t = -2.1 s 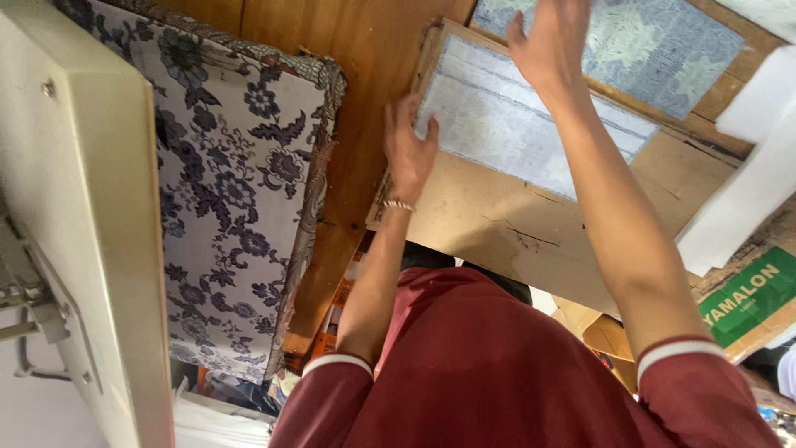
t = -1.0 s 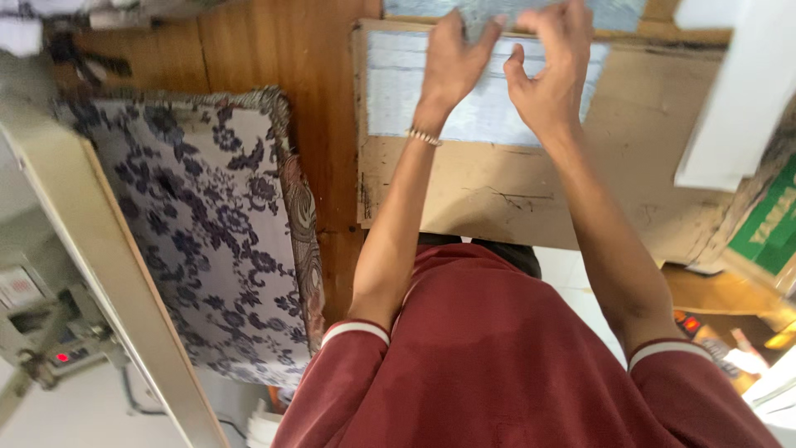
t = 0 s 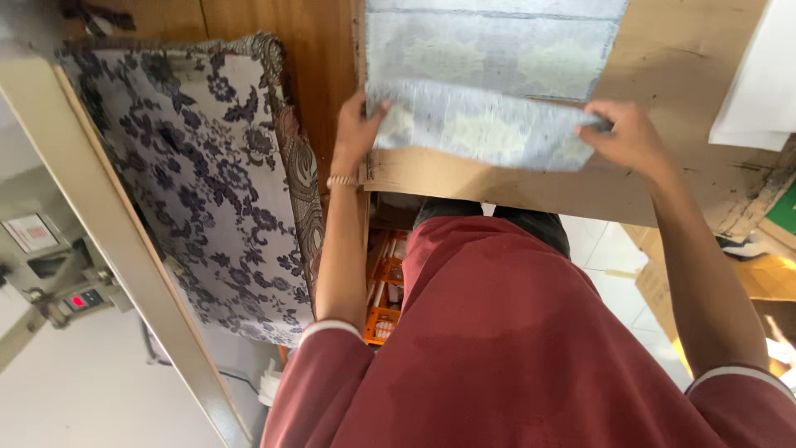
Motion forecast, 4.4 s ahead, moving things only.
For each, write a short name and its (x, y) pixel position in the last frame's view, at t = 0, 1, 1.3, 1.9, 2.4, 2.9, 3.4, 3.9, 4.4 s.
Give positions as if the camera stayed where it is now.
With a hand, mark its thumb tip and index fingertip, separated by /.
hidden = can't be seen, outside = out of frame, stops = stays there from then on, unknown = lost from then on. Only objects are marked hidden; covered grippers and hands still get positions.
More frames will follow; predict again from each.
blue patterned fabric strip: (483, 127) (490, 73) (469, 76) stops
white interfacing strip: hidden hidden hidden (795, 25) (774, 32) outside (741, 240) (604, 149) (561, 101)
left hand: (388, 101)/(382, 97) (380, 57)/(373, 62) (419, 55)/(398, 42) (513, 145)/(498, 104) (597, 172)/(600, 134) (731, 150)/(738, 97) (741, 208)/(738, 197) (557, 160)/(544, 140) (423, 143)/(423, 139)
right hand: (579, 132)/(585, 123) (607, 63)/(620, 36) (556, 82)/(578, 41) (755, 79)/outside (782, 61)/(788, 57) outside outside/(744, 215) (676, 138)/(689, 122) (649, 77)/(679, 56)

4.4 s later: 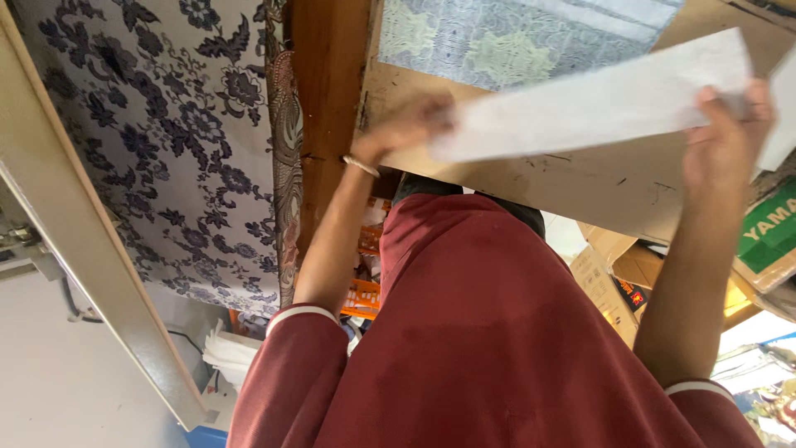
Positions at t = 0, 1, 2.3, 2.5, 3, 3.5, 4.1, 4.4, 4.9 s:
white interfacing strip: (597, 102) (516, 54) (506, 37) stops
blue patterned fabric strip: outside outside outside outside outside outside outside (623, 79) (485, 84)
left hand: (456, 129)/(454, 123) (409, 44)/(390, 25) (450, 52)/(436, 13) (431, 42)/(417, 9) (375, 14)/outside outside outside (596, 69)/(652, 35) (367, 28)/(370, 38)
right hand: (701, 98)/(736, 82) (621, 81)/(635, 78) (534, 20)/(547, 2) outside outside outside outside (609, 142)/(615, 135) (580, 119)/(589, 99)

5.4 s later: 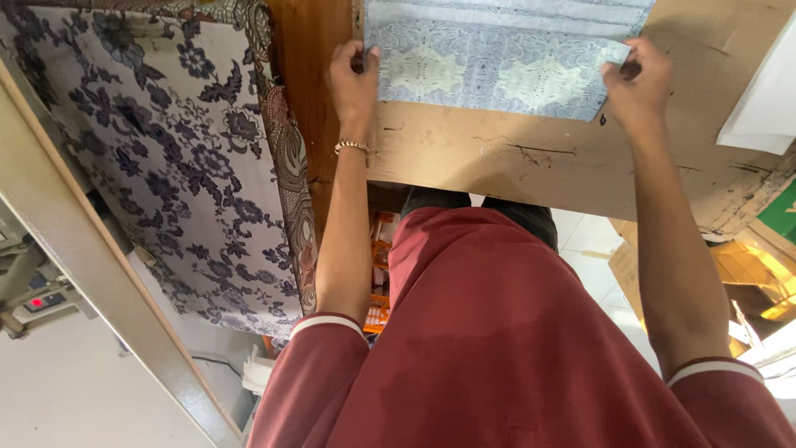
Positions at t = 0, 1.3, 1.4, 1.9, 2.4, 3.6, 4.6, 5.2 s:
stack of white interfacing strips: (764, 93) outside outside outside outside outside (780, 60) outside
left hand: (376, 48)/(369, 55) (543, 141)/(535, 122) (549, 141)/(542, 122) (586, 143)/(585, 126) (585, 147)/(585, 131) outside (725, 85)/(704, 77) (749, 80)/(725, 74)
right hand: (607, 68)/(613, 57) (746, 59)/(776, 43) (756, 62)/(774, 55) (715, 98)/(773, 62) outside outside (731, 122)/(757, 118) (725, 153)/(730, 126)

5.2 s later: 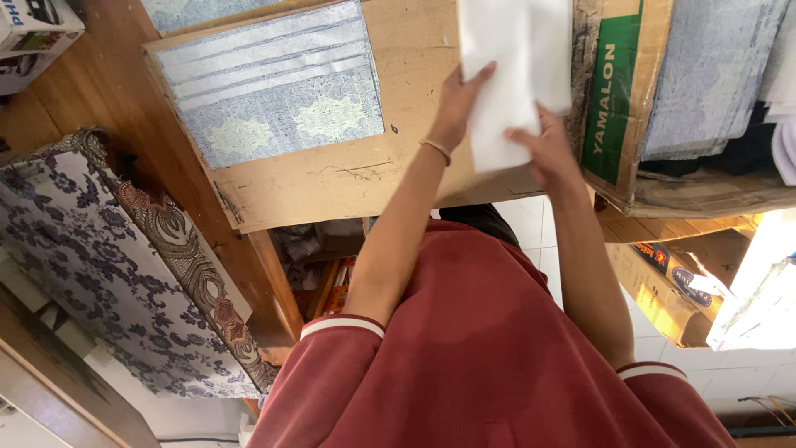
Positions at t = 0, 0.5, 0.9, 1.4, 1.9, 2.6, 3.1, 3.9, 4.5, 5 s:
stack of white interfacing strips: (522, 56) (541, 48) (536, 29) (508, 62) (463, 92) (589, 56) (529, 2) (495, 39) stops
thin bundle of white strips: (500, 93) (451, 90) (448, 87) (450, 90) hidden hidden hidden hidden hidden hidden
white interfacing strip: hidden hidden hidden hidden hidden hidden hidden (546, 26) (560, 31) (488, 105)
left hand: (493, 67)/(489, 67) (442, 75)/(430, 62) (444, 102)/(427, 90) (428, 92)/(443, 101) (461, 81)/(438, 70) outside (475, 110)/(467, 99) (458, 157)/(450, 136) (477, 140)/(466, 123) (479, 69)/(490, 44)
right hand: (505, 134)/(506, 108) (532, 120)/(565, 89) (534, 70)/(553, 64) (516, 121)/(526, 83) (495, 161)/(504, 126) (575, 110)/(574, 79) (548, 77)/(564, 76) (571, 83)/(583, 96) (598, 74)/(601, 84) (499, 205)/(495, 169)

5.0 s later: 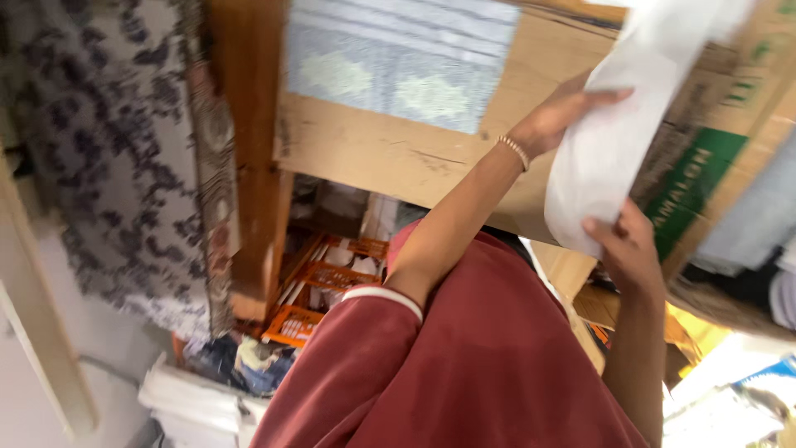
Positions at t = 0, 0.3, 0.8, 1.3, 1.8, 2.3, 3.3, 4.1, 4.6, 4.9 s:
white interfacing strip: (616, 131) (484, 118) (374, 82) (370, 67) (371, 66) (327, 51) (327, 51) (327, 51) (327, 51) hidden
blue patterned fabric strip: outside outside outside outside outside outside outside (413, 94) (326, 127) (365, 97)
left hand: (623, 96)/(627, 80) (422, 45)/(419, 12) (286, 64)/(280, 51) (293, 47)/(284, 34) (296, 42)/(282, 29) (272, 43)/(252, 27) outside (360, 121)/(388, 64) (232, 86)/(232, 75) (282, 69)/(287, 66)
right hand: (587, 224)/(591, 191) (562, 211)/(563, 198) (466, 100)/(472, 87) (473, 97)/(490, 77) (487, 98)/(507, 75) outside outside (430, 110)/(433, 38) (421, 159)/(432, 156) (448, 118)/(454, 111)

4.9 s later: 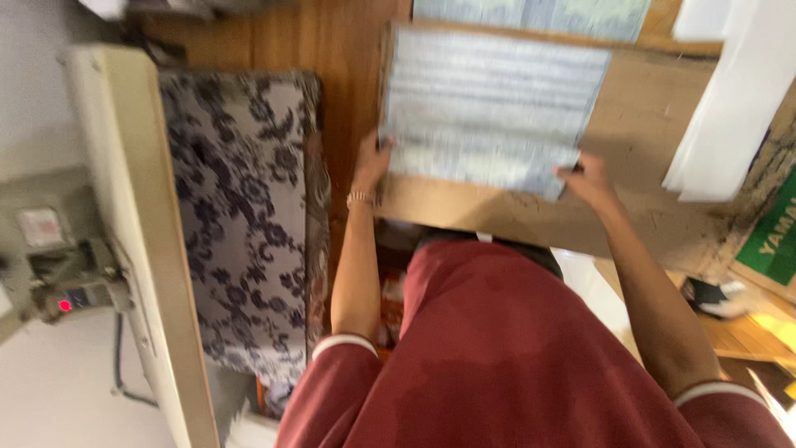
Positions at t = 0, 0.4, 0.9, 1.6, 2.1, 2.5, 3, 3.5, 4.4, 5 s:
blue patterned fabric strip: (479, 159) (482, 147) (496, 150) (496, 150) (496, 150) (496, 150) (496, 150) (496, 150) hidden hidden
white interfacing strip: hidden hidden hidden (731, 103) (740, 89) (755, 121) (705, 192) (479, 178) (476, 149) (472, 148)
left hand: (393, 140)/(392, 135) (397, 122)/(388, 117) (385, 121)/(372, 119) (511, 207)/(497, 193) (591, 199)/(582, 178) (577, 215)/(563, 201) (733, 184)/(716, 173) (439, 150)/(446, 143) (389, 140)/(379, 125) (381, 141)/(367, 131)
right hand: (555, 171)/(558, 164) (570, 157)/(575, 160) (587, 147)/(597, 136) (706, 143)/(713, 143) (704, 147)/(713, 141) (748, 162)/(757, 162) (689, 244)/(697, 246) (541, 228)/(538, 223) (569, 161)/(576, 140) (559, 125)/(567, 92)

